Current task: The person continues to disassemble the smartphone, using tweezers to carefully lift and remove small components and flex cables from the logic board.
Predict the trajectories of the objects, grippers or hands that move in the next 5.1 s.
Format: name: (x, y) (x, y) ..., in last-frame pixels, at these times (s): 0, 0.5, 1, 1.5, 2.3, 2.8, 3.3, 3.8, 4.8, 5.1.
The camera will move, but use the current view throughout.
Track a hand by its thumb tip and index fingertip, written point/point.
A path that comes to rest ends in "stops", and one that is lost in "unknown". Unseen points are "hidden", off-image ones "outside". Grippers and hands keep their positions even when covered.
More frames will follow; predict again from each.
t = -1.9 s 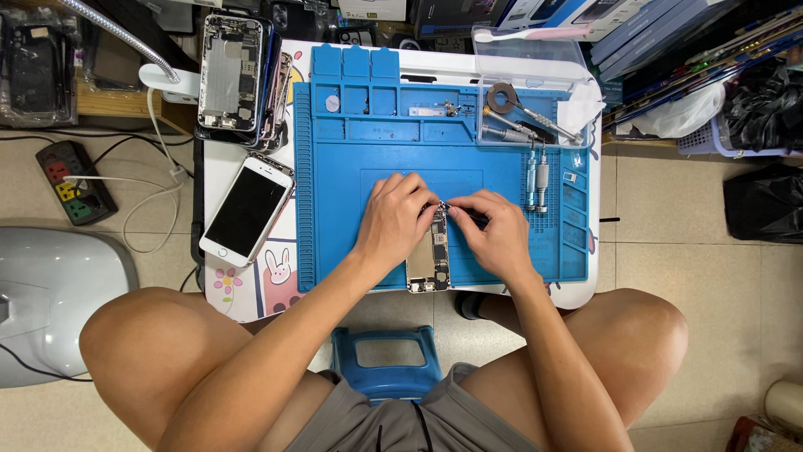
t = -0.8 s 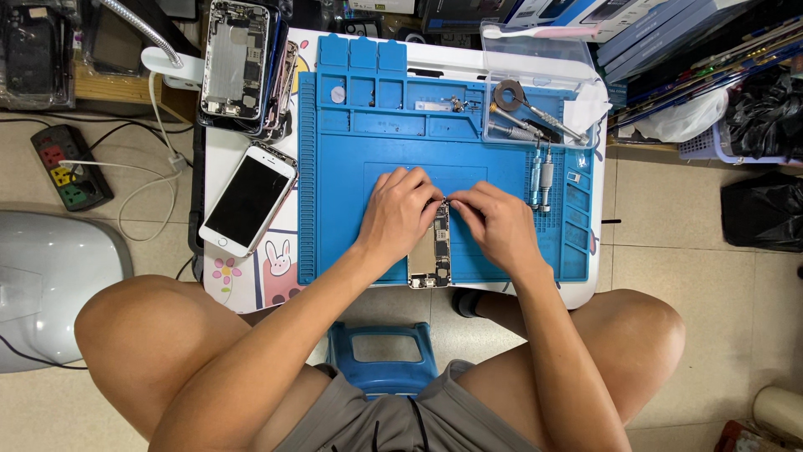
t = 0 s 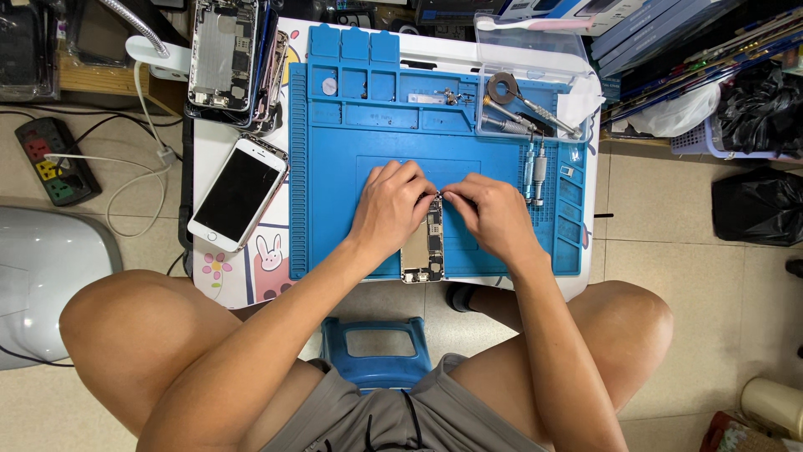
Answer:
curved metal tweezers: (464, 202) (465, 203) (462, 204) (466, 203) (474, 204) (506, 194) (524, 199) (524, 199) (524, 199) hidden
silver precision screwdriver: (540, 172) (540, 172) (540, 172) (540, 172) (540, 172) (540, 172) hidden hidden (512, 188) (495, 187)
left hand: (431, 196)/(430, 197) (431, 196)/(431, 195) (430, 197)/(430, 195) (429, 197)/(430, 197) (430, 197)/(430, 196) (429, 197)/(429, 197) (433, 225)/(433, 202) (431, 297)/(435, 207) (425, 286)/(442, 212) (425, 282)/(439, 198)
right hand: (450, 192)/(444, 195) (448, 191)/(444, 192) (452, 193)/(447, 192) (454, 191)/(451, 192) (454, 193)/(454, 190) (476, 185)/(482, 182) (543, 160)/(548, 162) (545, 164)/(552, 169) (490, 185)/(498, 182) (476, 182)/(492, 185)

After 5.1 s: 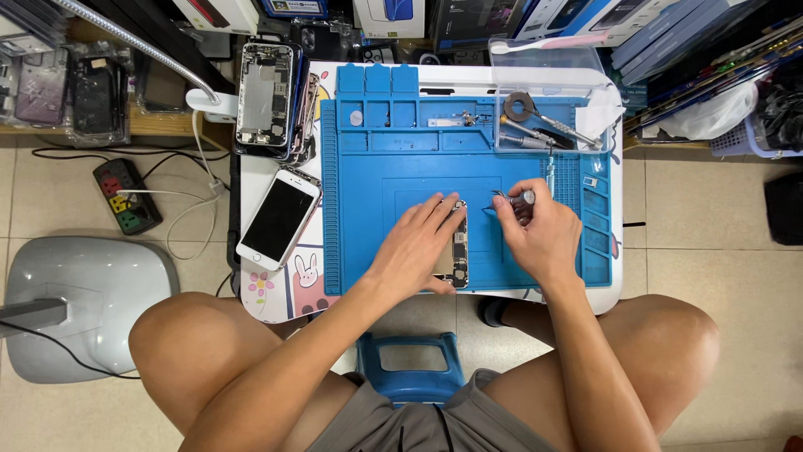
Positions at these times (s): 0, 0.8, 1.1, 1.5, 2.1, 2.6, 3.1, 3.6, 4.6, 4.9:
silver precision screwdriver: (518, 201) (503, 189) (499, 195) (499, 195) (491, 199) (482, 195) stops
right hand: (499, 197)/(515, 199) (485, 194)/(486, 191) (481, 200)/(485, 193) (480, 199)/(484, 192) (475, 202)/(473, 195) (478, 181)/(481, 178) (490, 187)/(481, 176) (488, 184)/(484, 182) (474, 189)/(473, 181) (481, 191)/(477, 182)

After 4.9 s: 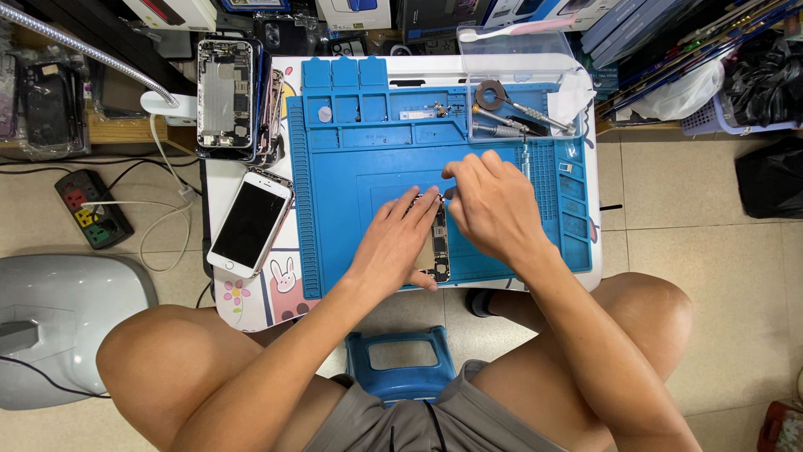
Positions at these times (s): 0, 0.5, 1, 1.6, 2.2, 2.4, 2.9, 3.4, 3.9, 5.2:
silver precision screwdriver: (453, 192) (450, 192) (452, 190) (452, 191) (451, 192) (452, 193) (451, 194) (450, 194) (455, 196) (552, 156)
left hand: (438, 292)/(437, 204) (437, 293)/(436, 204) (437, 293)/(435, 205) (438, 293)/(435, 205) (440, 294)/(437, 205) (438, 294)/(436, 205) (439, 294)/(436, 206) (439, 294)/(436, 205) (437, 293)/(435, 206) (441, 244)/(437, 203)
right hand: (454, 183)/(450, 175) (455, 179)/(445, 169) (452, 181)/(454, 169) (456, 182)/(452, 172) (455, 183)/(453, 174) (457, 184)/(451, 174) (458, 185)/(450, 177) (460, 183)/(455, 176) (448, 198)/(454, 178) (533, 158)/(550, 147)

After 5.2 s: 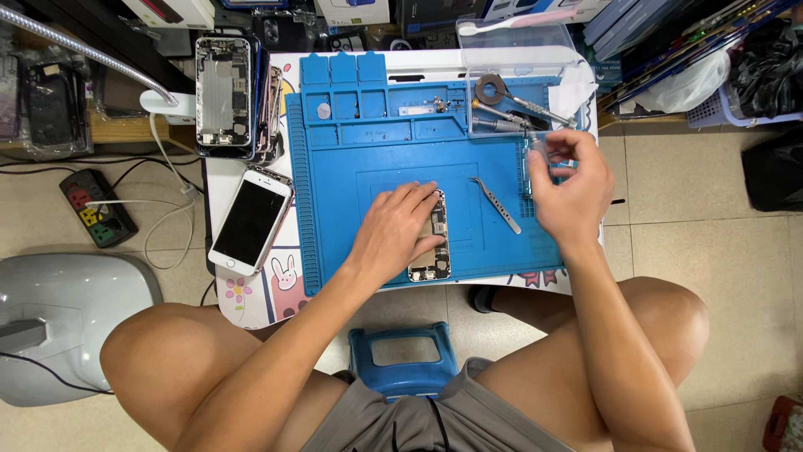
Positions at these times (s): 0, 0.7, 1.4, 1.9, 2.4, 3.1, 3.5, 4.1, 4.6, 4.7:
curved metal tweezers: (498, 207) (498, 207) (489, 196) (501, 208) (491, 188) (481, 190) stops
left hand: (442, 240)/(437, 198) (436, 212)/(438, 197) (432, 197)/(433, 196) stops
right hand: (534, 152)/(550, 141) (545, 157)/(557, 143) (480, 191)/(485, 185) (512, 203)/(489, 178) (469, 189)/(467, 185) (462, 194)/(457, 190) stops

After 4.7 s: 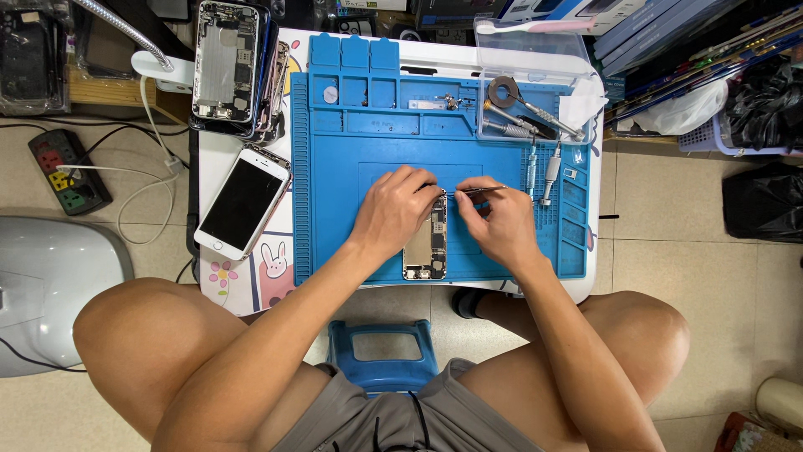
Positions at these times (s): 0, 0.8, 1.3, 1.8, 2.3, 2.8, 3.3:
curved metal tweezers: (479, 190) (475, 183) (477, 184) (493, 180) (513, 179) (479, 179) (462, 201)
right hand: (461, 194)/(459, 190) (461, 189)/(458, 190) (459, 190)/(455, 188) (475, 179)/(475, 178) (480, 170)/(477, 160) (476, 179)/(480, 153) (447, 195)/(447, 198)

